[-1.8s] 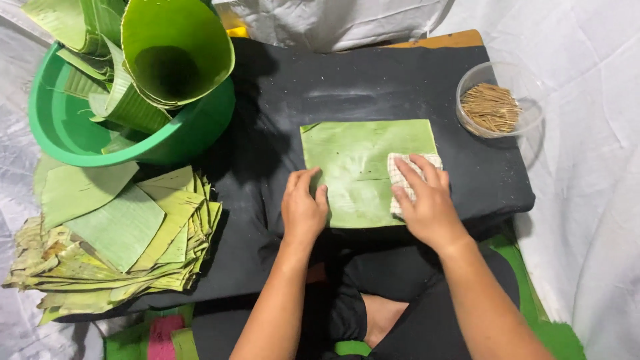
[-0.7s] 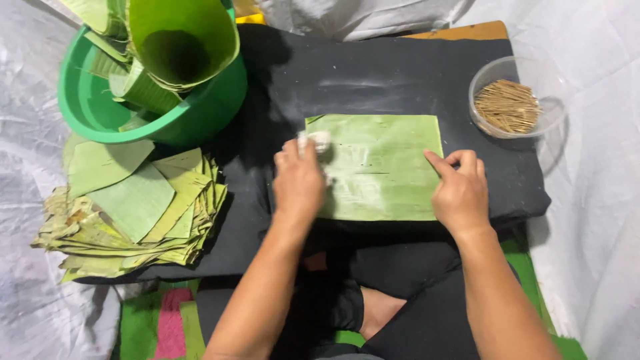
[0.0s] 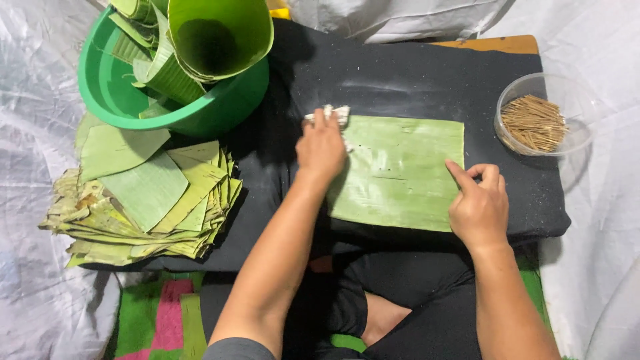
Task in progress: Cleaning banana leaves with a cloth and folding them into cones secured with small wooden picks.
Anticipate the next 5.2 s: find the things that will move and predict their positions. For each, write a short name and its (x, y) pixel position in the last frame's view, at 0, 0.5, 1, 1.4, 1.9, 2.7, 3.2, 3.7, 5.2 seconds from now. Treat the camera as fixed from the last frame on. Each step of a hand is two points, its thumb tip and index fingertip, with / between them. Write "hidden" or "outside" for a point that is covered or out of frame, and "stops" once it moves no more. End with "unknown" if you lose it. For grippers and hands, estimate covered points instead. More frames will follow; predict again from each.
white checked cloth: (331, 126) (404, 159) (389, 140) (393, 155) (415, 172) (419, 179) (326, 165) (398, 186) (414, 175)
left hand: (332, 131)/(333, 118) (407, 166)/(411, 145) (391, 151)/(395, 129) (392, 165)/(397, 144) (417, 184)/(425, 158) (417, 191)/(427, 167) (328, 177)/(329, 154) (399, 195)/(404, 172) (411, 186)/(420, 165)
right hand: (467, 188)/(448, 167) (454, 186)/(449, 164) stops

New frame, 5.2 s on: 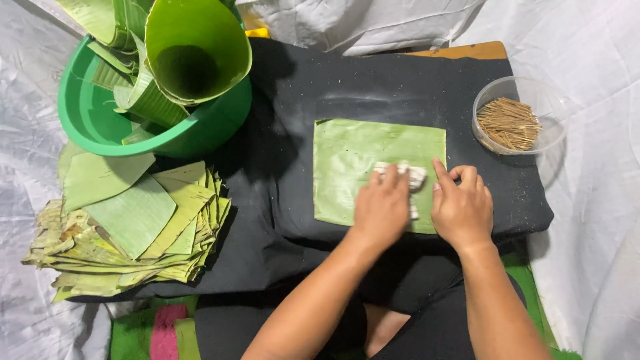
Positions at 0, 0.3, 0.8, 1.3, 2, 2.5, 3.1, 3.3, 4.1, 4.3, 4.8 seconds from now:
rectangular banana leaf piece: (379, 175) (379, 175) (379, 175) (379, 175) (379, 175) (379, 175) (379, 175) (379, 175) (377, 177) (389, 183) (405, 183)
white checked cloth: (401, 182) (319, 165) (391, 167) (401, 161) (337, 136) (356, 165) (384, 195) (315, 191) (283, 199) stops
left hand: (400, 192)/(406, 171) (322, 184)/(318, 154) (388, 177)/(393, 157) (387, 177)/(397, 151) (333, 147)/(336, 123) (353, 175)/(361, 153) (379, 204)/(391, 182) (315, 199)/(323, 177) (337, 230)/(332, 205) (334, 223)/(334, 197) (334, 146)/(332, 141)
right hand: (438, 187)/(435, 164) (437, 189)/(436, 164) (438, 187)/(436, 164) (438, 189)/(436, 166) (438, 190)/(438, 166) (436, 189)/(435, 165) (438, 188)/(435, 164) (438, 188)/(437, 165) (452, 230)/(436, 215) (483, 227)/(461, 206) (470, 154)/(514, 100)

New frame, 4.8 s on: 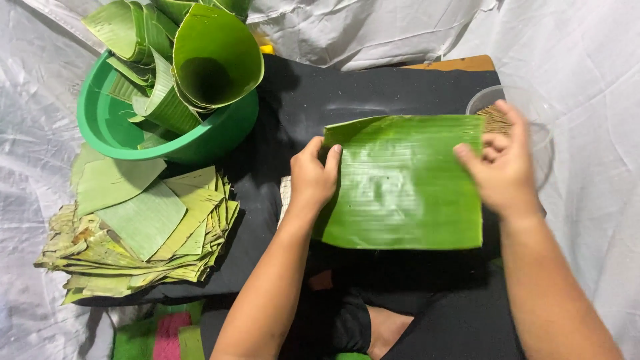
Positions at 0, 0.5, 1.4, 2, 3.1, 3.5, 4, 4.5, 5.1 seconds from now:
rectangular banana leaf piece: (402, 182) (386, 181) stops
white checked cloth: (286, 196) (308, 186) (386, 188) (410, 182) (374, 167) (371, 166) (339, 153) (407, 152) (373, 147)
left hand: (335, 150)/(333, 146) (327, 196)/(304, 166) (404, 202)/(395, 183) (419, 198)/(416, 177) (376, 169)/(376, 164) (373, 168)/(372, 158) (340, 154)/(341, 145) (419, 153)/(419, 148) (379, 149)/(380, 139)
right hand: (462, 155)/(500, 104) (443, 170)/(441, 152) (432, 174)/(434, 157) (432, 174)/(432, 159) (428, 177)/(432, 159) stops

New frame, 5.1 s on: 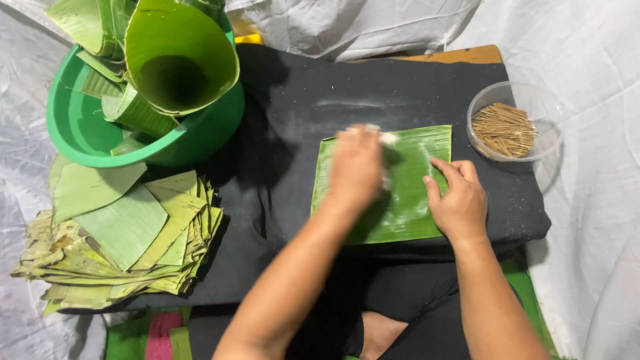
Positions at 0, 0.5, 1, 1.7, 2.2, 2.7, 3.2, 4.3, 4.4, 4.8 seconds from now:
white checked cloth: (370, 149) (325, 159) (390, 179) (390, 200) (351, 199) (367, 196) (413, 193) (372, 178) (349, 187) (423, 167)
left hand: (376, 150)/(378, 139) (327, 158)/(326, 149) (395, 181)/(398, 175) (397, 201)/(403, 192) (353, 190)/(350, 174) (329, 195)/(325, 179) stops
right hand: (426, 182)/(433, 163) (427, 181)/(433, 162) (428, 182)/(432, 162) (428, 180)/(431, 162) (423, 181)/(431, 160) (402, 174)/(407, 157) (387, 197)/(384, 175) (367, 186)/(356, 167) (341, 197)/(328, 180) (420, 170)/(414, 151)

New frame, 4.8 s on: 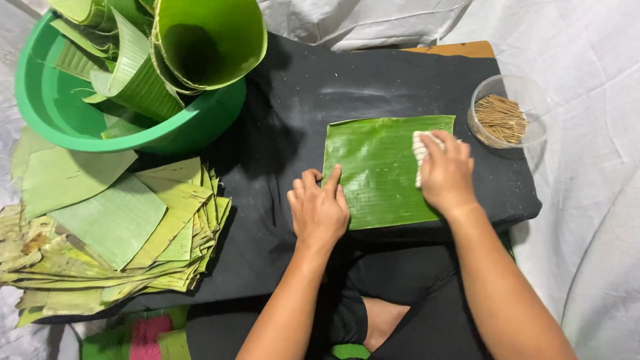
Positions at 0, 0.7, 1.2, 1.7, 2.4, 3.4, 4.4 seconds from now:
rectangular banana leaf piece: (388, 172) (388, 172) (388, 172) (388, 172) (388, 172) (388, 172) (400, 112)
white checked cloth: (430, 156) (414, 138) (358, 161) (433, 136) (466, 169) (481, 175) (524, 203)
left hand: (339, 188)/(338, 169) (339, 190)/(337, 172) (339, 189)/(336, 180) (337, 190)/(335, 172) (337, 189)/(335, 170) (339, 155)/(316, 134) (316, 140)/(324, 122)
right hand: (427, 159)/(420, 140) (390, 154)/(388, 132) (340, 182)/(326, 159) (421, 146)/(415, 126) (444, 176)/(438, 152) (447, 182)/(453, 159) (486, 78)/(476, 85)

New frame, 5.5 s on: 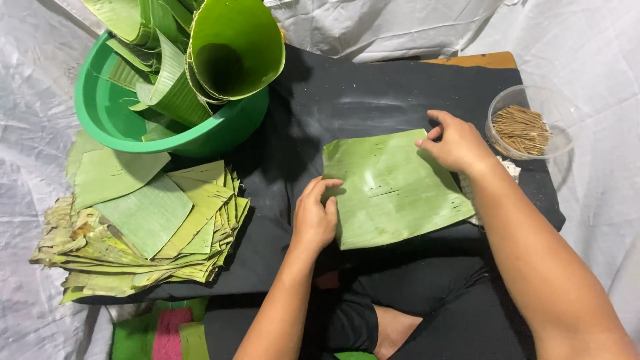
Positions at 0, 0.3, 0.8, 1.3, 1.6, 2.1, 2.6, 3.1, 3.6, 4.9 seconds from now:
rectangular banana leaf piece: (393, 188) (393, 193) (403, 185) (405, 202) (420, 242) (443, 231) (411, 198) (438, 217) (412, 174) (398, 184)
left hand: (332, 202)/(342, 184) (329, 202)/(335, 195) (352, 230)/(350, 208) (345, 189)/(357, 184) (395, 187)/(395, 192) (387, 223)/(390, 201) (387, 252)/(380, 224) (413, 287)/(421, 251) (404, 249)/(402, 213) (324, 187)/(331, 176)
right hand: (421, 144)/(432, 116) (418, 149)/(423, 132) (446, 157)/(456, 138) (443, 180)/(425, 180) (439, 229)/(429, 226) (465, 212)/(461, 204) (530, 167)/(499, 147) (461, 174)/(456, 157) (431, 183)/(435, 158) (471, 166)/(486, 185)

